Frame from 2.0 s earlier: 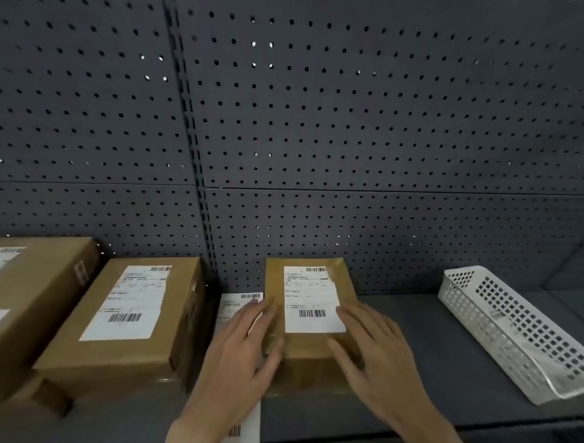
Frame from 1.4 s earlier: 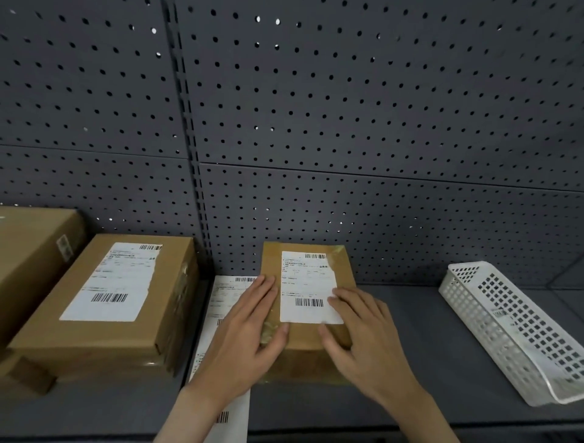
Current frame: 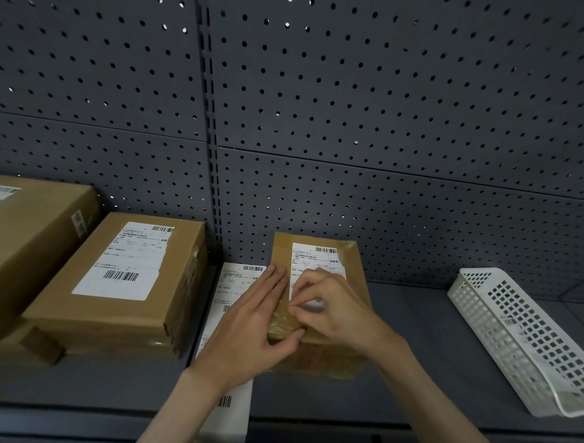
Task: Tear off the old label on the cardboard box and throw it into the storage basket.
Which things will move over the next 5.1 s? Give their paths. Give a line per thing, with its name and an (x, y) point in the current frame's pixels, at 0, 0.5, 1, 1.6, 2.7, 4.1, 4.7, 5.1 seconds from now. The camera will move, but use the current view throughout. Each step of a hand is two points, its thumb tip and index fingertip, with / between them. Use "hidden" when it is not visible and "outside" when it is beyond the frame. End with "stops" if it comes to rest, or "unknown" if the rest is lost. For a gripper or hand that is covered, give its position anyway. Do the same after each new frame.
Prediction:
left hand: (304, 326)/(289, 269) (304, 326)/(289, 269) (305, 327)/(290, 268) (305, 327)/(290, 269) (311, 338)/(299, 276) stops
right hand: (288, 306)/(286, 309) (286, 309)/(287, 310) (292, 301)/(292, 305) (286, 309)/(287, 310) (291, 308)/(288, 307) (294, 307)/(290, 312) (291, 307)/(298, 312) (292, 308)/(302, 311)

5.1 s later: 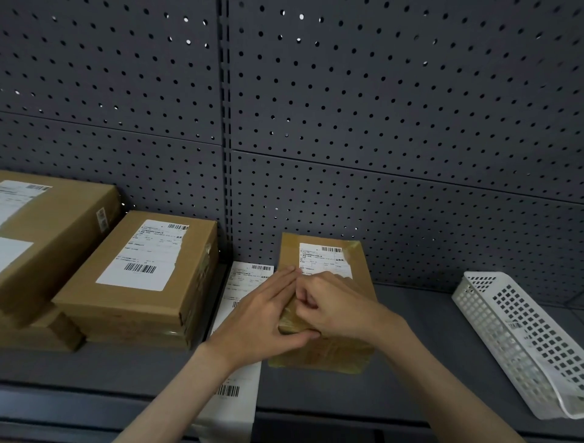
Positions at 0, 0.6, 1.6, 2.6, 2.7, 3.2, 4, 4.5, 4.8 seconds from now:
right hand: (298, 302)/(309, 305) (301, 303)/(306, 306) (298, 303)/(307, 308) (300, 305)/(309, 307) (302, 306)/(309, 307) (302, 301)/(302, 303) (302, 299)/(308, 307) (317, 284)/(322, 294) (301, 297)/(312, 298)

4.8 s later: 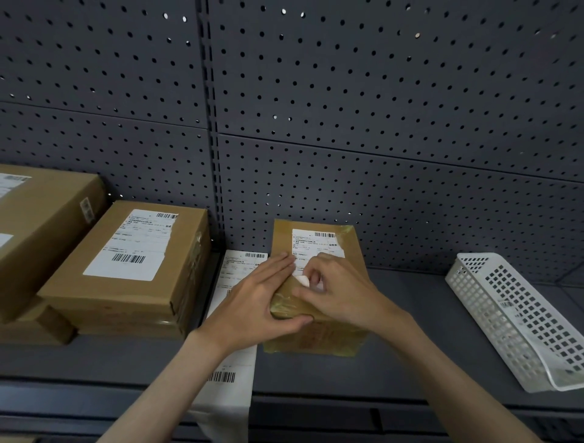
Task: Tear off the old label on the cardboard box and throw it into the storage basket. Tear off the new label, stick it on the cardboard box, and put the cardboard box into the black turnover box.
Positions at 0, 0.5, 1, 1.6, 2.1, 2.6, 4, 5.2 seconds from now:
old white shipping label with torn edge: (317, 257) (316, 257) (331, 253) (344, 239) (436, 194) (546, 288) (515, 311) hidden
left hand: (313, 317)/(296, 258) (316, 318)/(296, 253) (320, 317)/(299, 251) (323, 318)/(303, 253) (323, 321)/(304, 254) (324, 324)/(306, 256) (327, 323)/(308, 253) (188, 384)/(194, 367)
right hand: (294, 282)/(305, 283) (327, 257)/(328, 265) (343, 232)/(345, 239) (365, 210)/(365, 217) (480, 180)/(477, 184) (580, 300)/outside (534, 335)/(544, 322) (200, 411)/(214, 379)

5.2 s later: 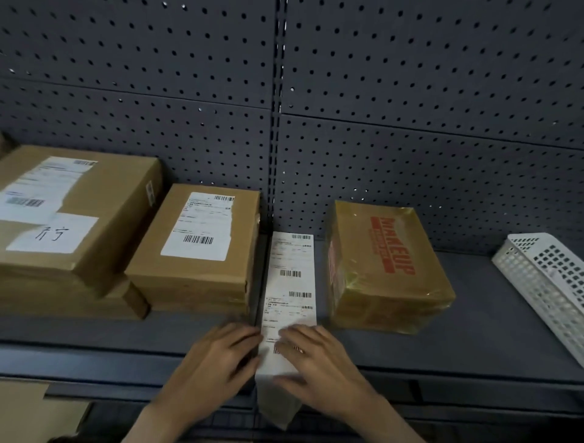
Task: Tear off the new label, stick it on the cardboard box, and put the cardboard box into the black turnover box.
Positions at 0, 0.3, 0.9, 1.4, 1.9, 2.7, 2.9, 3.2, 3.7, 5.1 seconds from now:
new white shipping label: (289, 320) (289, 320) (288, 314) (289, 316) (291, 337) (409, 230) (429, 217) (385, 231) (386, 232) (391, 240)
long white label backing strip: (289, 315) (289, 315) (287, 327) (288, 327) (285, 328) (283, 319) (287, 313) stops
left hand: (263, 357)/(264, 342) (262, 346)/(263, 345) (281, 350)/(282, 351) (281, 356)/(280, 359) (263, 368)/(249, 375) (242, 369)/(246, 366) (274, 324)/(276, 313) (367, 223)/(382, 234) (372, 216)/(375, 218) (384, 253)/(381, 226)
right hand: (275, 381)/(281, 353) (278, 365)/(279, 354) (280, 348)/(281, 337) (279, 347)/(279, 343) (316, 314)/(315, 323) (472, 194)/(466, 201) (503, 188)/(490, 195) (410, 244)/(406, 251) (428, 242)/(432, 231) (411, 270)/(417, 253)

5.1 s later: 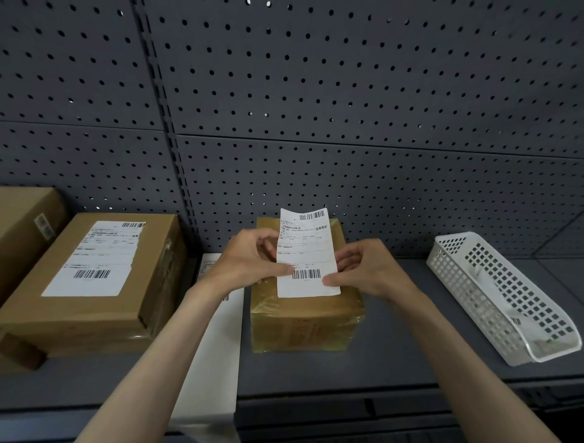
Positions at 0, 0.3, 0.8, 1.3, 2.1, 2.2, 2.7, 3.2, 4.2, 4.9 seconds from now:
left hand: (295, 270)/(292, 241) (294, 270)/(292, 242) (295, 271)/(294, 243) (304, 268)/(281, 247) (290, 270)/(287, 242) (301, 273)/(300, 243) (290, 256)/(293, 239) (294, 265)/(295, 229) (295, 292)/(305, 251) (288, 315)/(288, 280)
right hand: (323, 284)/(329, 266) (324, 286)/(329, 268) (321, 286)/(326, 267) (314, 287)/(333, 251) (329, 278)/(325, 258) (317, 278)/(309, 255) (324, 263)/(320, 242) (324, 263)/(319, 232) (314, 299)/(302, 260) (322, 314)/(325, 286)

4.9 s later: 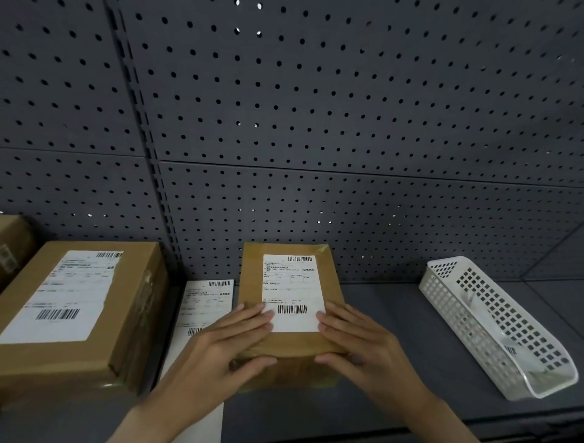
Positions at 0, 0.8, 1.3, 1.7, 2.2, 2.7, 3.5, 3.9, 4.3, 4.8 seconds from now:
small cardboard box with red MAKEUP print: (290, 314) (291, 315) (270, 262) (8, 322) hidden hidden outside outside outside outside
new white shipping label: (292, 292) (293, 295) (273, 259) outside hidden hidden hidden outside outside outside
left hand: (278, 359)/(278, 317) (281, 324)/(260, 299) (261, 319)/(204, 261) outside unknown
right hand: (315, 355)/(317, 322) (321, 322)/(321, 310) (292, 306)/(309, 271) outside/(86, 313) unknown

